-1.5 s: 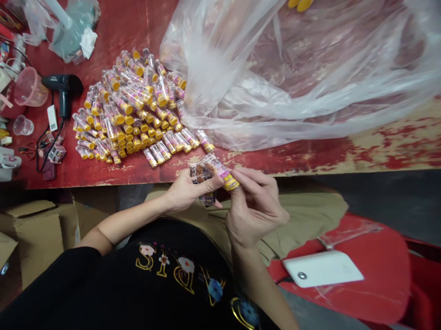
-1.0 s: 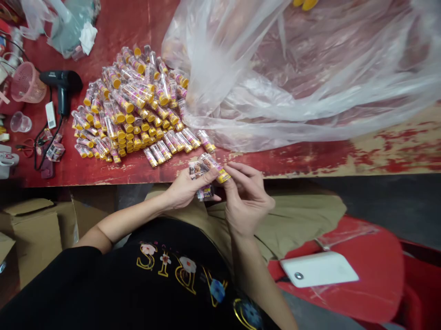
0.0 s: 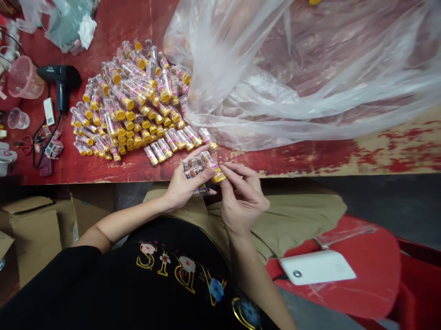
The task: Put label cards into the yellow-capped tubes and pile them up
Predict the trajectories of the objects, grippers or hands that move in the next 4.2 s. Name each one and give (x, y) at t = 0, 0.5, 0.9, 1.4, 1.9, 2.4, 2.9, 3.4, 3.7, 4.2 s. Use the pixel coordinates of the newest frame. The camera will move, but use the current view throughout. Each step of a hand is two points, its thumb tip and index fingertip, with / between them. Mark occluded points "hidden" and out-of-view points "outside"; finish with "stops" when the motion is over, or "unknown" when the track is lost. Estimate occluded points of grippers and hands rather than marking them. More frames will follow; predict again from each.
yellow-capped clear tube: (212, 167) (214, 166) (214, 165) (215, 135) hidden hidden hidden hidden hidden hidden
yellow-capped clear tube: hidden hidden hidden outside (296, 50) (266, 125) (258, 142) (246, 162) (236, 157) (234, 162)
small stack of printed labels: (196, 171) (196, 171) (196, 170) (187, 173) (212, 139) (208, 129) (205, 139) (200, 145) (201, 148) (203, 156)
left hand: (220, 172)/(210, 146) (221, 171)/(211, 145) (222, 170)/(209, 143) (193, 164)/(196, 162) (219, 120)/(210, 122) (227, 115)/(215, 116) (207, 117)/(199, 124) (227, 133)/(216, 138) (235, 142)/(223, 141) (241, 154)/(234, 138)
right hand: (220, 177)/(223, 165) (223, 175)/(225, 167) (222, 174)/(224, 167) (231, 144)/(228, 135) unknown

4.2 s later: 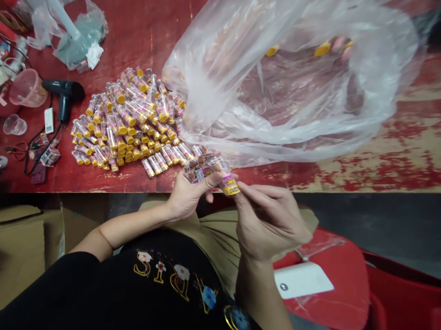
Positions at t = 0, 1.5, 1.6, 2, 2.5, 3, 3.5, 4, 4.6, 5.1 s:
yellow-capped clear tube: (225, 178) (208, 149) (208, 149) (208, 149) hidden hidden hidden hidden hidden hidden
yellow-capped clear tube: (327, 47) hidden (328, 33) (319, 61) (237, 163) (239, 187) (239, 196) (240, 187) (226, 183) (221, 182)
small stack of printed labels: (198, 171) (184, 141) (190, 134) (181, 143) (198, 155) (199, 162) (201, 166) (201, 172) (196, 169) (195, 177)
left hand: (230, 172)/(224, 157) (198, 128)/(191, 133) (203, 125)/(196, 128) (195, 135)/(192, 135) (209, 142)/(201, 145) (214, 150)/(206, 152) (216, 150)/(207, 152) (210, 156)/(210, 158) (223, 166)/(215, 168) (228, 189)/(228, 173)

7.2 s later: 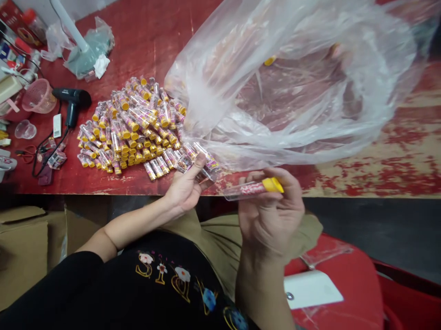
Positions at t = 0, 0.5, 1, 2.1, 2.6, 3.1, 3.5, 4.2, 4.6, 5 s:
yellow-capped clear tube: (254, 189) (237, 188) (230, 182) (209, 162) (206, 149) (206, 149) hidden hidden hidden hidden
yellow-capped clear tube: (271, 59) (271, 59) (271, 59) (271, 59) (280, 75) (291, 96) (226, 167) (241, 173) (225, 187) (222, 182)
small stack of printed labels: (196, 168) (197, 167) (203, 171) (180, 175) (176, 154) (187, 146) (196, 153) (200, 160) (202, 167) (198, 166)
left hand: (211, 153)/(203, 149) (222, 165)/(215, 158) (235, 183)/(226, 176) (199, 171)/(200, 171) (188, 148)/(187, 151) (201, 136)/(199, 143) (218, 150)/(207, 153) (206, 145)/(199, 153) (214, 151)/(207, 158) (223, 168)/(216, 161)
right hand: (275, 190)/(271, 172) (239, 203)/(246, 187) (232, 201)/(252, 185) (218, 169)/(220, 166) unknown

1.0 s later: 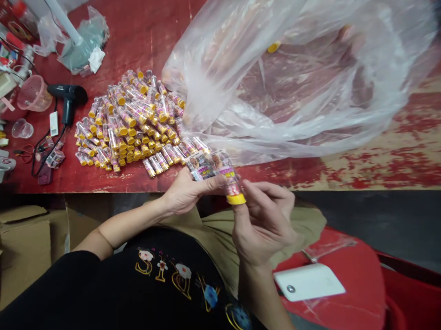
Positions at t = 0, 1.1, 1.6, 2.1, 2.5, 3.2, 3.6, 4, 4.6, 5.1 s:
yellow-capped clear tube: (229, 178) (208, 157) (205, 144) (205, 144) hidden hidden hidden hidden hidden hidden
yellow-capped clear tube: (276, 45) (276, 45) (286, 68) (296, 91) (226, 164) (242, 168) (225, 183) (222, 178) (216, 175) (205, 162)
small stack of printed labels: (201, 167) (178, 171) (174, 150) (185, 142) (194, 148) (198, 155) (201, 163) (196, 162) (197, 174) (186, 186)
left hand: (234, 179)/(225, 172) (197, 167)/(199, 167) (186, 144)/(185, 146) (199, 131)/(198, 138) (217, 144)/(206, 148) (205, 140)/(197, 148) (213, 146)/(206, 154) (221, 164)/(215, 156) (223, 189)/(222, 165) (190, 174)/(195, 170)
right hand: (232, 197)/(252, 181) (217, 165)/(219, 161) unknown

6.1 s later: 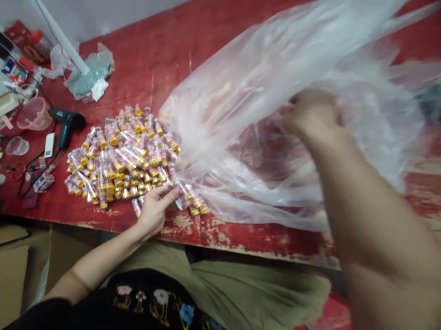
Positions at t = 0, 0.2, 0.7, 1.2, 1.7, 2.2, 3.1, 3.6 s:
yellow-capped clear tube: hidden (262, 195) (236, 243) (239, 248) (221, 238) (209, 232) (200, 191) (200, 191)
small stack of printed labels: (177, 197) (185, 201) (194, 236) (191, 237) (196, 250) (199, 257) hidden hidden
left hand: (182, 190)/(178, 195) (189, 190)/(185, 195) (194, 232)/(194, 226) (191, 232)/(194, 230) (198, 259)/(198, 242) (209, 288)/(212, 243) (191, 189)/(183, 165) (206, 135)/(203, 113)
right hand: (273, 110)/(277, 122) (254, 196)/(257, 187) (221, 277)/(235, 276) (222, 290)/(236, 285) (215, 288)/(223, 287) (214, 280)/(217, 269) unknown

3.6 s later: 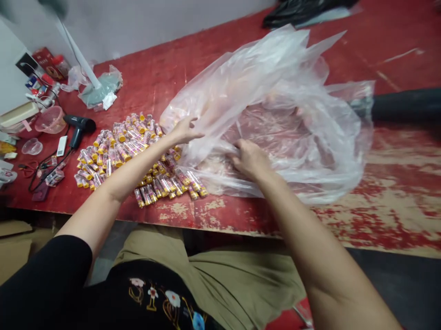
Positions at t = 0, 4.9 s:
large translucent plastic bag: (269, 121) (66, 200)
left hand: (200, 135)/(197, 118) (284, 9)/outside
right hand: (229, 154)/(230, 149) (360, 52)/(381, 20)

